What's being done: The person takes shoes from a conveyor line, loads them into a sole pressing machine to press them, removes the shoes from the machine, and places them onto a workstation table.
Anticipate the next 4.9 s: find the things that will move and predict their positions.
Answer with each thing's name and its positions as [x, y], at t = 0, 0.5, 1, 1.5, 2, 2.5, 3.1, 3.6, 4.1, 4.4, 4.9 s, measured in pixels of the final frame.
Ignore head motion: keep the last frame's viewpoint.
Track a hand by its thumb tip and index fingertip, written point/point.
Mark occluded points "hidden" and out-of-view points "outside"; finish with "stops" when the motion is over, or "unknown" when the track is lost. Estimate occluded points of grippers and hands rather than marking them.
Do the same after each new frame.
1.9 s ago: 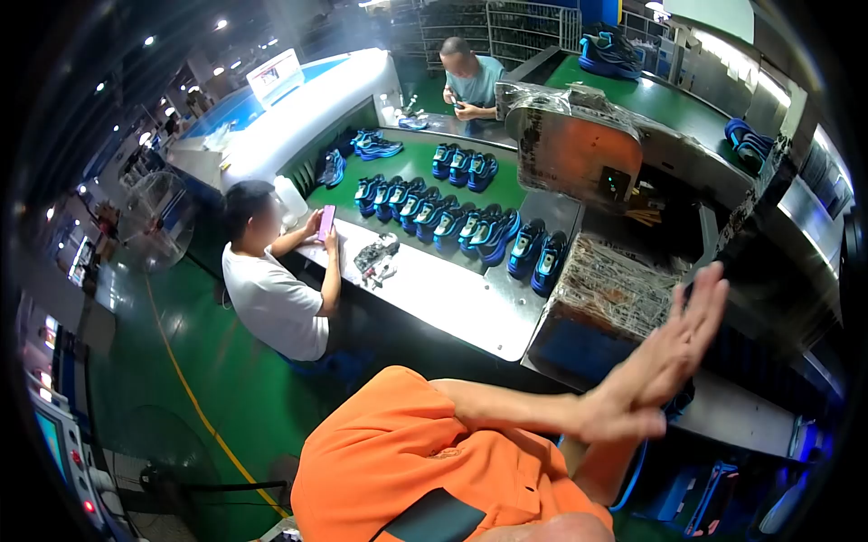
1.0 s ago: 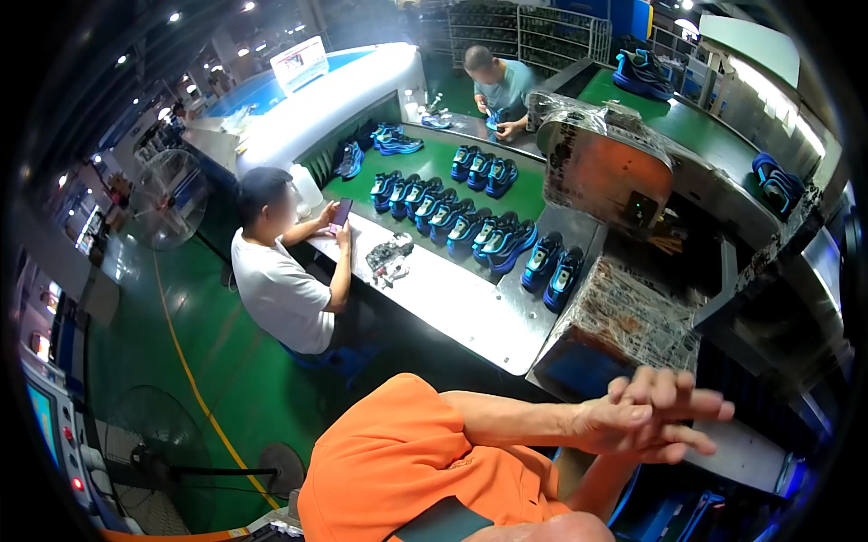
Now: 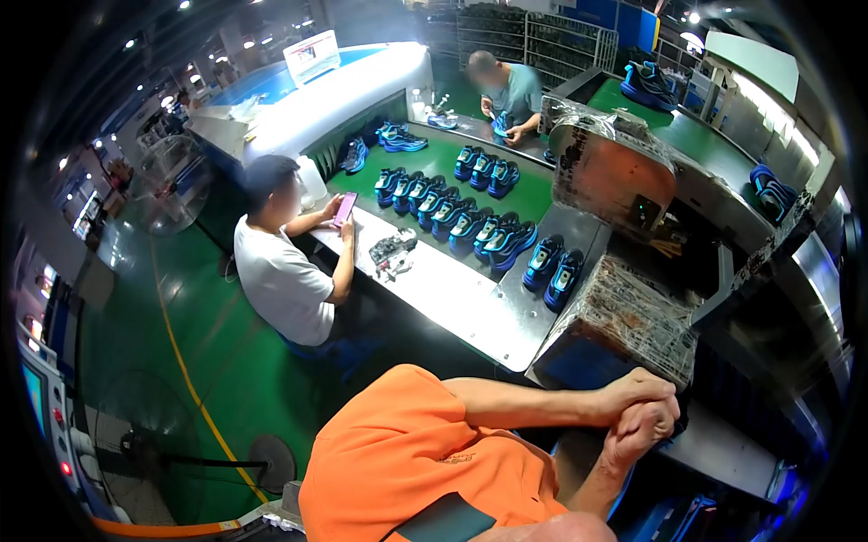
black and blue sneaker: [650, 87] [650, 87] [650, 87] [650, 87] [640, 90] [655, 100] [727, 228] outside outside outside outside
left hand: [668, 395]/[663, 422] [631, 332]/[656, 279] [654, 342]/[682, 292] [626, 308]/[647, 295] [612, 307]/[635, 303] [608, 317]/[629, 317] [650, 224]/[693, 250] outside outside outside outside
right hand: [652, 406]/[636, 421] [715, 329]/[746, 302] [689, 312]/[704, 304] [687, 151]/[699, 144] [628, 83]/[632, 73] [648, 82]/[655, 69] [693, 217]/[766, 237] outside outside outside outside

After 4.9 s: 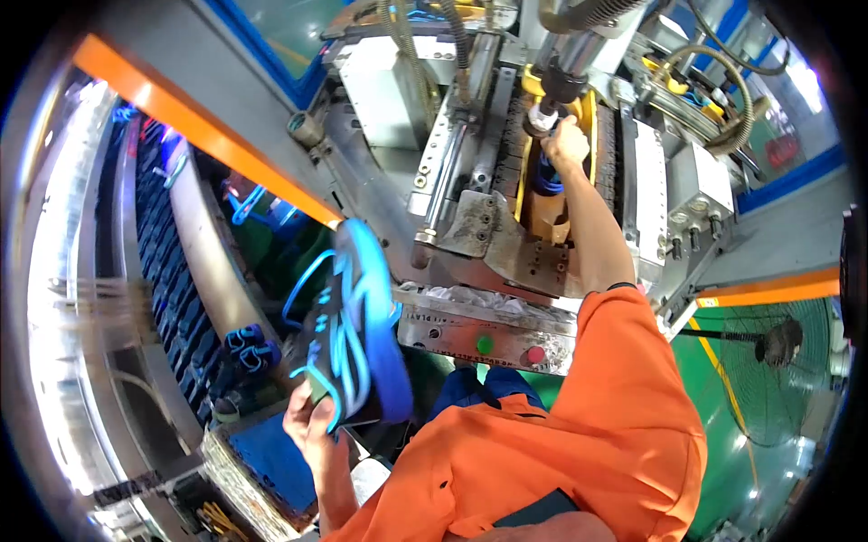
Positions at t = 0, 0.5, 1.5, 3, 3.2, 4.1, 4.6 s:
black and blue sneaker: [549, 165] [461, 71] [461, 71] [461, 71] [461, 71] [461, 71] hidden
black and blue sneaker: [353, 328] [363, 448] [335, 538] hidden hidden hidden hidden
black and blue sneaker: [109, 475] [109, 475] [109, 475] [325, 493] [440, 453] [748, 327] [628, 176]
black and blue sneaker: hidden hidden hidden [705, 328] [705, 328] [627, 166] [594, 259]
left hand: [328, 402]/[323, 380] [373, 490]/[367, 480] [344, 540]/outside outside [425, 505]/[437, 468] [619, 180]/[602, 169] [514, 297]/[511, 278]
right hand: [545, 135]/[571, 126] [452, 321]/[446, 314] outside [225, 526]/[205, 507] [479, 479]/[463, 424] [735, 355]/[751, 342] [632, 156]/[649, 151]

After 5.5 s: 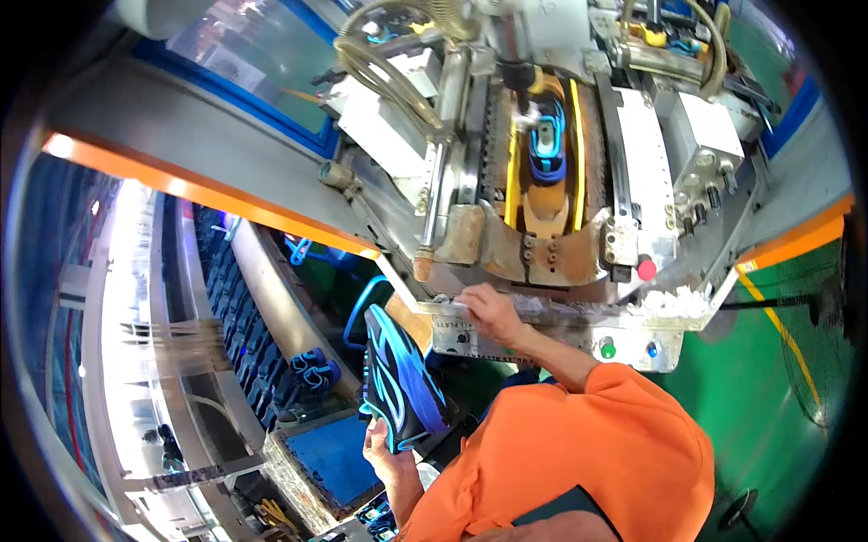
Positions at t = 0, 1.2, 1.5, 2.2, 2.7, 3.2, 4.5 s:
black and blue sneaker: [401, 382] [422, 516] outside [378, 535] hidden hidden hidden
black and blue sneaker: hidden [185, 488] [185, 488] [193, 502] outside [332, 508] [702, 154]
black and blue sneaker: hidden hidden hidden hidden hidden outside [578, 150]
left hand: [378, 424]/[379, 413] [427, 518]/[428, 511] outside [385, 529]/[388, 541] [366, 541]/[365, 531] outside/[337, 518] [554, 167]/[553, 165]
right hand: [472, 310]/[465, 301] [440, 491]/[419, 480] [275, 539]/[265, 541] [208, 524]/[195, 508] outside [283, 498]/[246, 512] [714, 157]/[728, 141]

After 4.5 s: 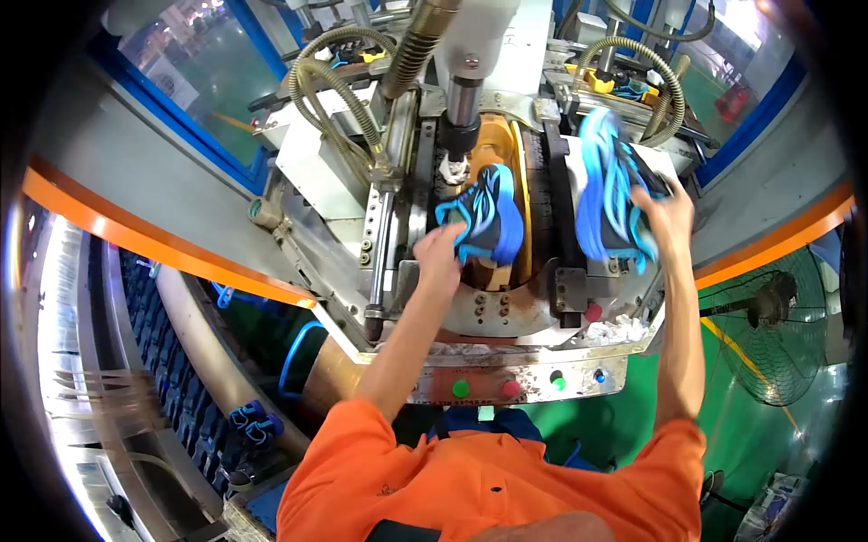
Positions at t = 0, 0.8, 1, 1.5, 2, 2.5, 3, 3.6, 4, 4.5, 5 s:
black and blue sneaker: [617, 192] [495, 188] [495, 188] [495, 188] [495, 188] hidden hidden hidden hidden hidden hidden
black and blue sneaker: [486, 217] [330, 424] [355, 419] [358, 425] [369, 464] outside outside outside stops
black and blue sneaker: hidden hidden hidden hidden hidden [120, 502] [120, 502] outside outside [123, 504] [300, 425]
left hand: [461, 228]/[460, 224] [325, 473]/[315, 462] [344, 472]/[334, 459] [352, 476]/[340, 461] [379, 517]/[366, 504] outside outside outside outside outside [291, 500]/[294, 472]
right hand: [632, 196]/[646, 175] [458, 302]/[459, 281] [439, 381]/[428, 369] [500, 5]/[507, 0] [477, 16]/[481, 12] [374, 176]/[372, 163] unknown

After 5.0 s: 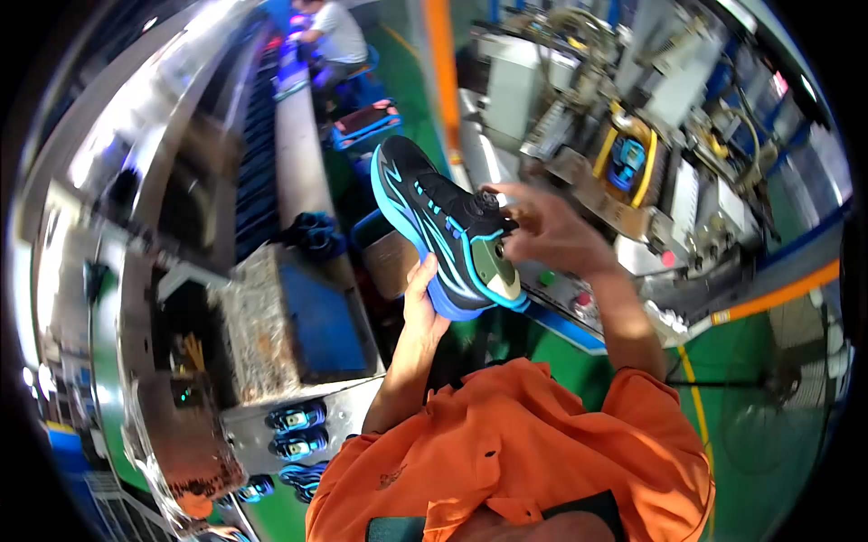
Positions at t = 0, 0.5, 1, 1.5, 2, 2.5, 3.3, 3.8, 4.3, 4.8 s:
black and blue sneaker: [441, 230] [598, 209] [701, 234] [642, 162] [618, 147] [623, 170] stops
black and blue sneaker: [625, 163] [625, 163] [628, 147] [582, 167] [472, 223] [422, 344] [277, 460] [298, 454] stops
black and blue sneaker: hidden hidden hidden hidden hidden hidden [101, 225] [101, 225] [106, 309] [148, 221]
left hand: [430, 258]/[449, 239] [584, 185]/[588, 190] [630, 165]/[619, 155] [555, 170]/[553, 168] [459, 254]/[447, 248] [424, 386]/[412, 378] [288, 457]/[285, 467] [303, 461]/[295, 468] [312, 450]/[311, 448] [168, 399]/[175, 336]
right hand: [510, 237]/[495, 195] [632, 220]/[644, 203] [704, 252]/[722, 259] [650, 145]/[664, 154] [608, 155]/[623, 141] [510, 243]/[506, 230] [228, 244]/[219, 231] [84, 314]/[72, 334] [101, 337]/[85, 348] unknown

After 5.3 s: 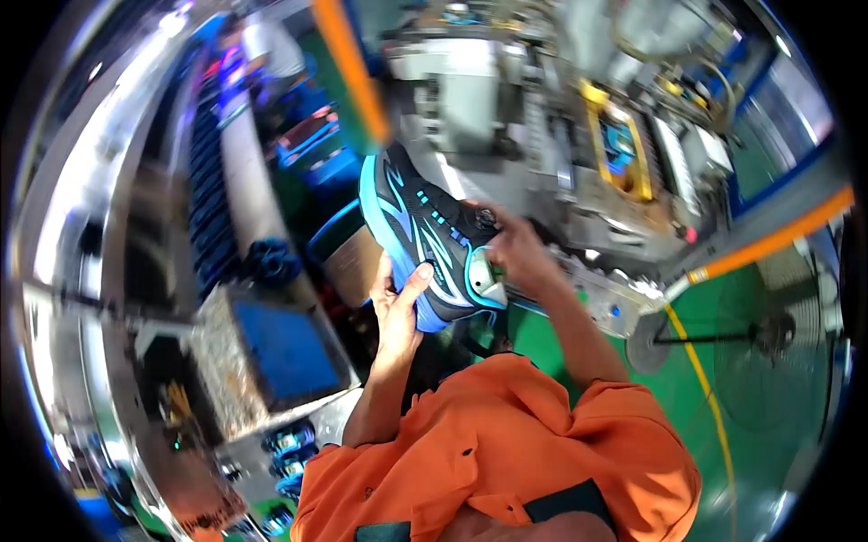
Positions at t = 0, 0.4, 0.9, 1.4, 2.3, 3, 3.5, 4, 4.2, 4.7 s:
black and blue sneaker: [617, 144] [617, 144] [586, 119] [459, 140] [342, 420] [264, 530] [253, 525] [234, 534] hidden hidden
black and blue sneaker: [427, 241] [611, 204] [689, 193] [575, 146] hidden hidden hidden hidden hidden hidden
black and blue sneaker: hidden hidden hidden hidden hidden [139, 522] [117, 474] [104, 448] [107, 437] [394, 303]
left hand: [431, 270]/[416, 238] [580, 165]/[568, 158] [572, 123]/[567, 122] [414, 196]/[409, 184] [370, 431]/[367, 428] [283, 519]/[290, 521] [270, 505]/[271, 511] [272, 480]/[275, 466] [211, 479]/[211, 446] [368, 362]/[367, 302]
right hand: [476, 240]/[468, 204] [634, 223]/[649, 201] [696, 187]/[716, 183] [575, 115]/[592, 112] [437, 210]/[428, 199] [119, 491]/[118, 508] [108, 455]/[95, 453] [67, 408]/[66, 402] [59, 368]/[60, 372] [434, 268]/[409, 231]

